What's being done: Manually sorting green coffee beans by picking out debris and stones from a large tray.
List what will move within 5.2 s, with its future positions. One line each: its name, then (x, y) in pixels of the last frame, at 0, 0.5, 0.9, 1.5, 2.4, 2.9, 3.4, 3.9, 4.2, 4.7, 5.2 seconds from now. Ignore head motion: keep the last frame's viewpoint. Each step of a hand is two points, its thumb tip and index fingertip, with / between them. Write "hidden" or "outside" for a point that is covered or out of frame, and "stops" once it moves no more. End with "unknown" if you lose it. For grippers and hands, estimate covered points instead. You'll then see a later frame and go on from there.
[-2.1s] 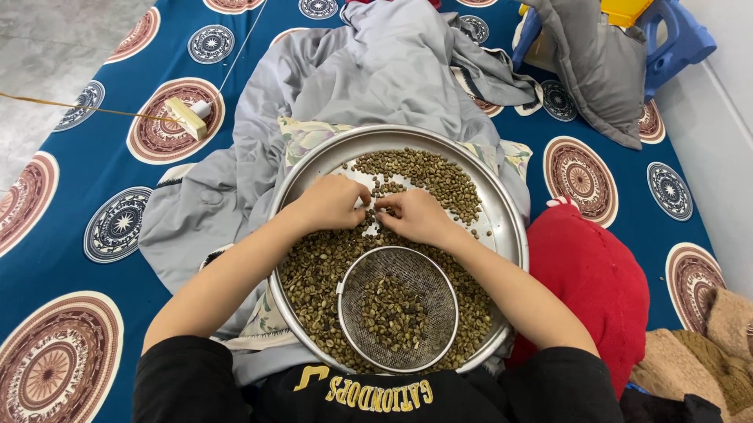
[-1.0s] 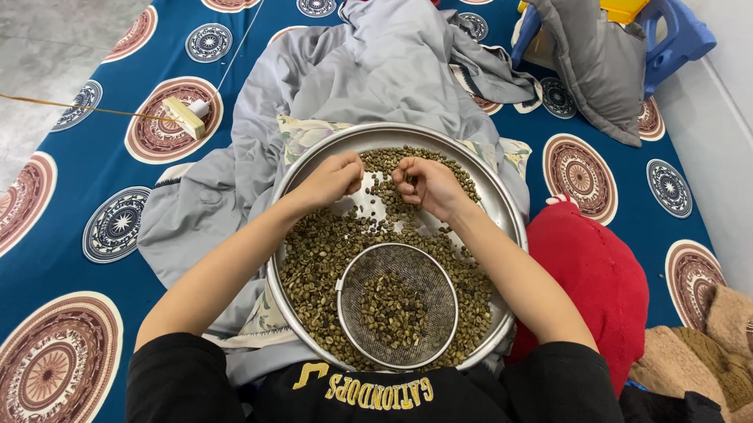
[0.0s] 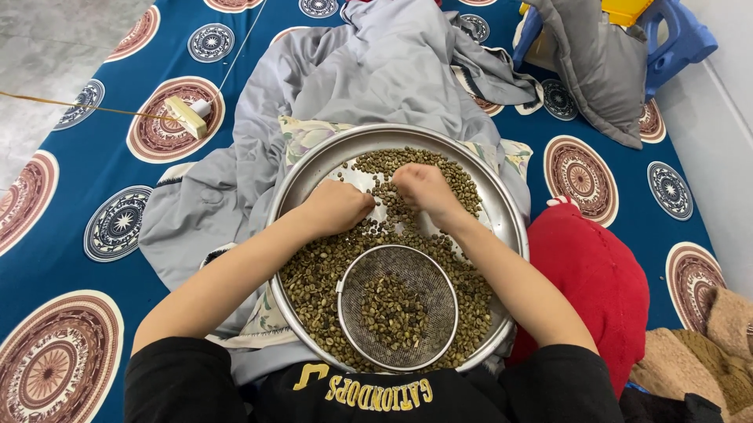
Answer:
left hand: (363, 209)/(363, 206) (356, 201)/(351, 202) (355, 207)/(354, 207) (361, 195)/(357, 189) (356, 216)/(360, 215) (356, 209)/(355, 207) (354, 214)/(355, 211) (357, 214)/(355, 209) (359, 181)/(361, 181) (364, 207)/(372, 208) (371, 213)/(372, 207)
right hand: (397, 178)/(393, 182) (387, 208)/(375, 205) (377, 222)/(366, 213) (388, 185)/(383, 185) (377, 214)/(371, 208) (395, 183)/(390, 186) (377, 224)/(369, 210) (375, 217)/(374, 212) (383, 189)/(376, 189) (405, 190)/(396, 195) (397, 199)/(392, 196)

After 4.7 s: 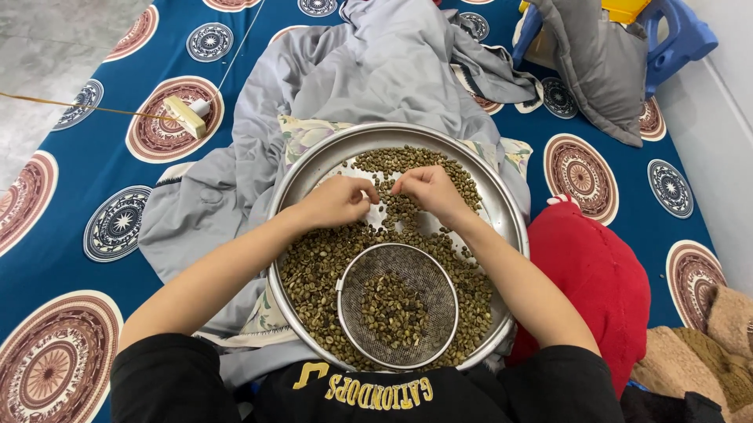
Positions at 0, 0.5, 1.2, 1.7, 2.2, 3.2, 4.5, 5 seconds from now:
left hand: (363, 206)/(371, 207) (370, 211)/(371, 206) (367, 202)/(364, 197) (359, 177)/(343, 198) (363, 192)/(363, 188) (360, 197)/(365, 193) (352, 186)/(353, 190) (387, 224)/(389, 212)
right hand: (404, 189)/(395, 193) (397, 197)/(391, 195) (390, 199)/(388, 194) (388, 197)/(384, 199) (378, 202)/(375, 196) (419, 167)/(409, 168) (420, 154)/(413, 167) (407, 217)/(405, 211)

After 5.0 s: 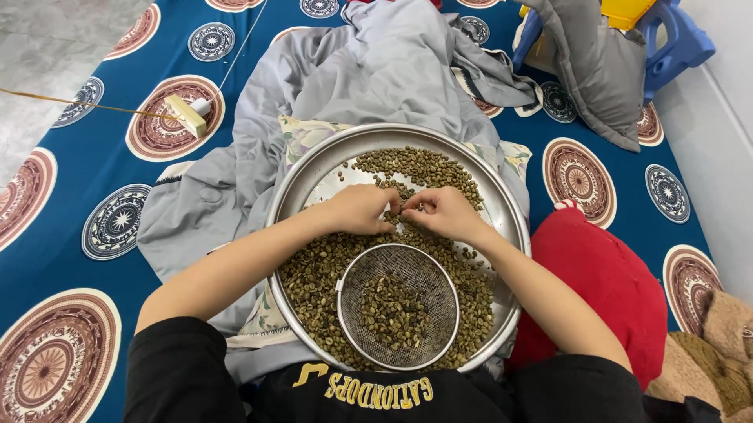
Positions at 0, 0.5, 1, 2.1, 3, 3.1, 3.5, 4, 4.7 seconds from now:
left hand: (389, 224)/(391, 213) (377, 205)/(377, 200) (376, 212)/(377, 208) (385, 209)/(385, 207) (383, 208)/(382, 218) (383, 214)/(386, 216) (390, 224)/(391, 222) (392, 217)/(393, 217) (390, 205)/(389, 202)
right hand: (409, 217)/(407, 211) (405, 210)/(397, 206) (431, 171)/(435, 180) (429, 183)/(426, 182) (412, 228)/(408, 220) (408, 225)/(402, 218) (418, 204)/(411, 206) (431, 194)/(420, 201) (412, 213)/(405, 207)

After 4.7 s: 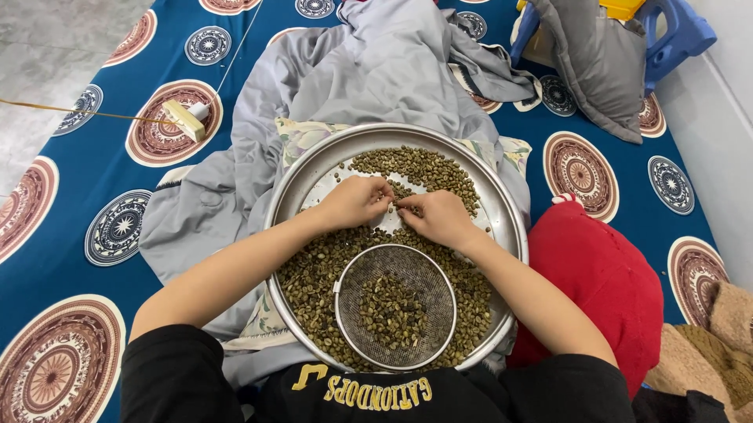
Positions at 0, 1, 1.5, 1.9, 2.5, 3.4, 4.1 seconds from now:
right hand: (407, 212)/(401, 206) (427, 181)/(421, 189) (396, 209)/(390, 203) (416, 185)/(411, 187) (416, 203)/(410, 199) (420, 178)/(416, 180) (411, 181)/(408, 190)

